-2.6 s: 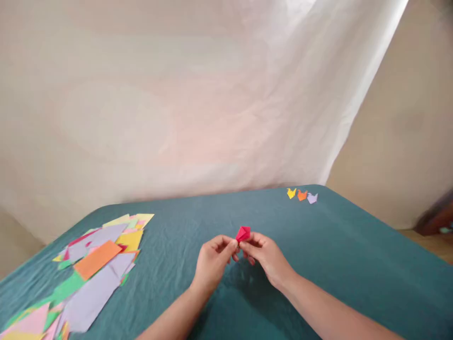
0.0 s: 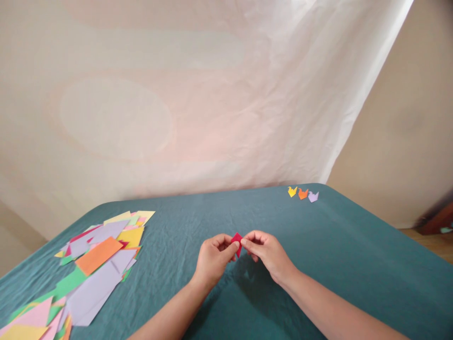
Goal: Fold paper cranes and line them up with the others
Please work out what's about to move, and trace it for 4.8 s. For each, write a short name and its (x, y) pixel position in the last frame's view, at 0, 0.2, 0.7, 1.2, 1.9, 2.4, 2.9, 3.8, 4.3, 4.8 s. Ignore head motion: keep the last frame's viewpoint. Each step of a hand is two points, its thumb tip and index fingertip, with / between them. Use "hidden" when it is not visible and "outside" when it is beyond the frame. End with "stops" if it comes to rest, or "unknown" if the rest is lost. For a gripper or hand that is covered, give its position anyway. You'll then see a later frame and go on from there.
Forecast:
red folded origami paper: (237, 243) (237, 242) (235, 240) (234, 243) (234, 241) (235, 241) (232, 250) (239, 249) (240, 251) (243, 257)
left hand: (240, 243)/(239, 250) (240, 242)/(239, 249) (237, 240)/(237, 246) (237, 240)/(236, 249) (235, 238)/(234, 247) (236, 239)/(235, 247) (237, 244)/(235, 248) (239, 250)/(238, 252) (243, 251)/(241, 261) (244, 255)/(243, 264)
right hand: (243, 239)/(243, 246) (244, 239)/(243, 246) (240, 243)/(240, 251) (237, 250)/(239, 257) (236, 251)/(235, 259) (237, 248)/(236, 258) (234, 256)/(238, 267) (245, 240)/(244, 246) (241, 245)/(241, 247) (243, 243)/(245, 250)

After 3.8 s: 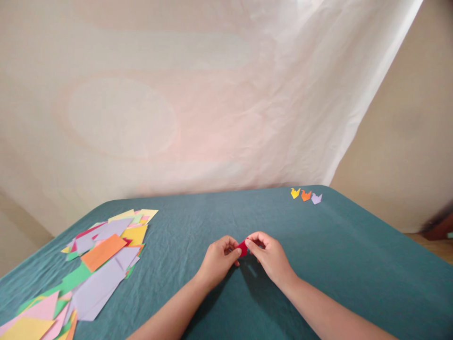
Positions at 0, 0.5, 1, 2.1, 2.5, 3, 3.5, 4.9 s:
red folded origami paper: (242, 249) (243, 252) (246, 257) (242, 245) (240, 243) (239, 240) (242, 238) (243, 238)
left hand: (242, 250)/(241, 252) (245, 251)/(243, 261) (247, 255)/(246, 265) (244, 251)/(240, 259) (241, 249)/(239, 257) (241, 247)/(239, 247) (241, 244)/(237, 249) (244, 246)/(241, 244)
right hand: (248, 241)/(247, 246) (244, 245)/(243, 247) (246, 243)/(248, 250) (244, 245)/(243, 249) (244, 245)/(243, 250) (245, 242)/(244, 251) (240, 247)/(239, 248) (245, 242)/(245, 234)

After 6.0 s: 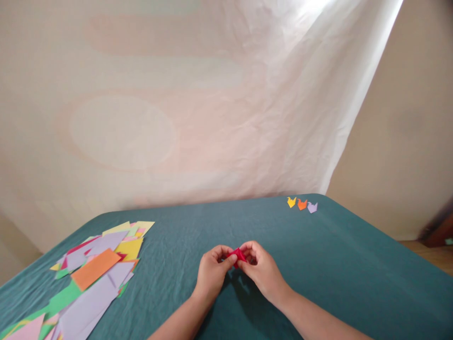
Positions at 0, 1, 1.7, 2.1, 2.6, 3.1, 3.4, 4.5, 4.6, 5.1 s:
red folded origami paper: (238, 255) (239, 257) (236, 253) (236, 247) (240, 257) (236, 261) stops
left hand: (236, 255)/(236, 258) (234, 257)/(235, 260) (235, 253)/(235, 255) (230, 249)/(224, 254) (232, 264)/(237, 262) (232, 257)/(227, 262) (230, 256)/(230, 247) (230, 265)/(236, 257) (230, 266)/(236, 257) (229, 265)/(237, 262)
right hand: (239, 260)/(240, 253) (245, 250)/(241, 258) (242, 254)/(241, 260) (249, 247)/(248, 253) (250, 260)/(242, 240) (247, 258)/(243, 248) (248, 255)/(244, 248) (246, 260)/(241, 256) (246, 259)/(242, 255) (247, 257)/(243, 252)

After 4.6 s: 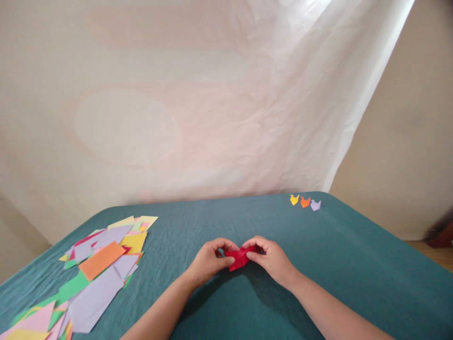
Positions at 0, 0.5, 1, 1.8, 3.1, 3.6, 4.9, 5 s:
red folded origami paper: (239, 259) (241, 256) (241, 257) (242, 259) (238, 253) (240, 249) stops
left hand: (232, 260)/(238, 252) (231, 260)/(239, 256) (232, 256)/(237, 253) (232, 258)/(237, 255) (225, 244)/(228, 245) (241, 256)/(240, 243) (235, 247)/(234, 246) (235, 247)/(234, 246)
right hand: (248, 254)/(244, 250) (249, 252)/(245, 247) (247, 258)/(242, 253) (246, 263)/(241, 257) (246, 254)/(243, 257) (245, 255)/(239, 254) (248, 248)/(245, 245) (251, 244)/(247, 244)

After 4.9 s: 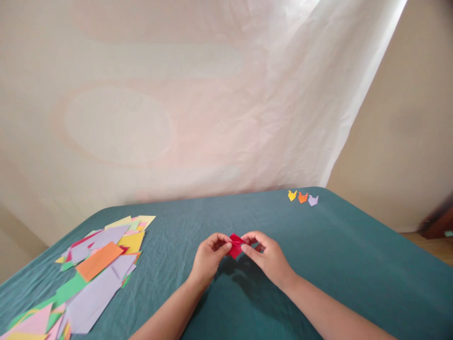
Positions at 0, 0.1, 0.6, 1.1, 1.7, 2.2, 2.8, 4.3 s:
red folded origami paper: (236, 246) (236, 246) (237, 249) (238, 250) (240, 257) (242, 261) (242, 265) (239, 254)
left hand: (232, 244)/(231, 243) (233, 244)/(231, 243) (235, 246)/(233, 245) (238, 248)/(240, 246) (235, 252)/(240, 256) (236, 248)/(239, 255) (236, 255)/(240, 262) (235, 257)/(240, 256)
right hand: (245, 245)/(243, 241) (249, 241)/(244, 240) (245, 248)/(242, 248) (245, 248)/(240, 248) (244, 250)/(238, 247) (244, 249)/(241, 253) stops

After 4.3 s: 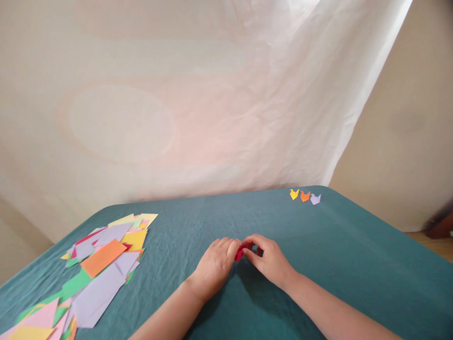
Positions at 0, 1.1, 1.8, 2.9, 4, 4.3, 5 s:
red folded origami paper: (241, 252) (240, 245) (241, 247) (239, 245) (238, 241) (237, 245) (239, 249)
left hand: (237, 255)/(242, 254) (237, 248)/(241, 249) (240, 252)/(242, 255) (236, 243)/(233, 248) (233, 244)/(231, 230) (231, 249)/(237, 246) (230, 252)/(233, 251)
right hand: (245, 250)/(242, 249) (247, 248)/(246, 250) (245, 252)/(245, 255) (247, 246)/(243, 248) (248, 244)/(246, 246) (251, 248)/(242, 234) (247, 250)/(242, 251)

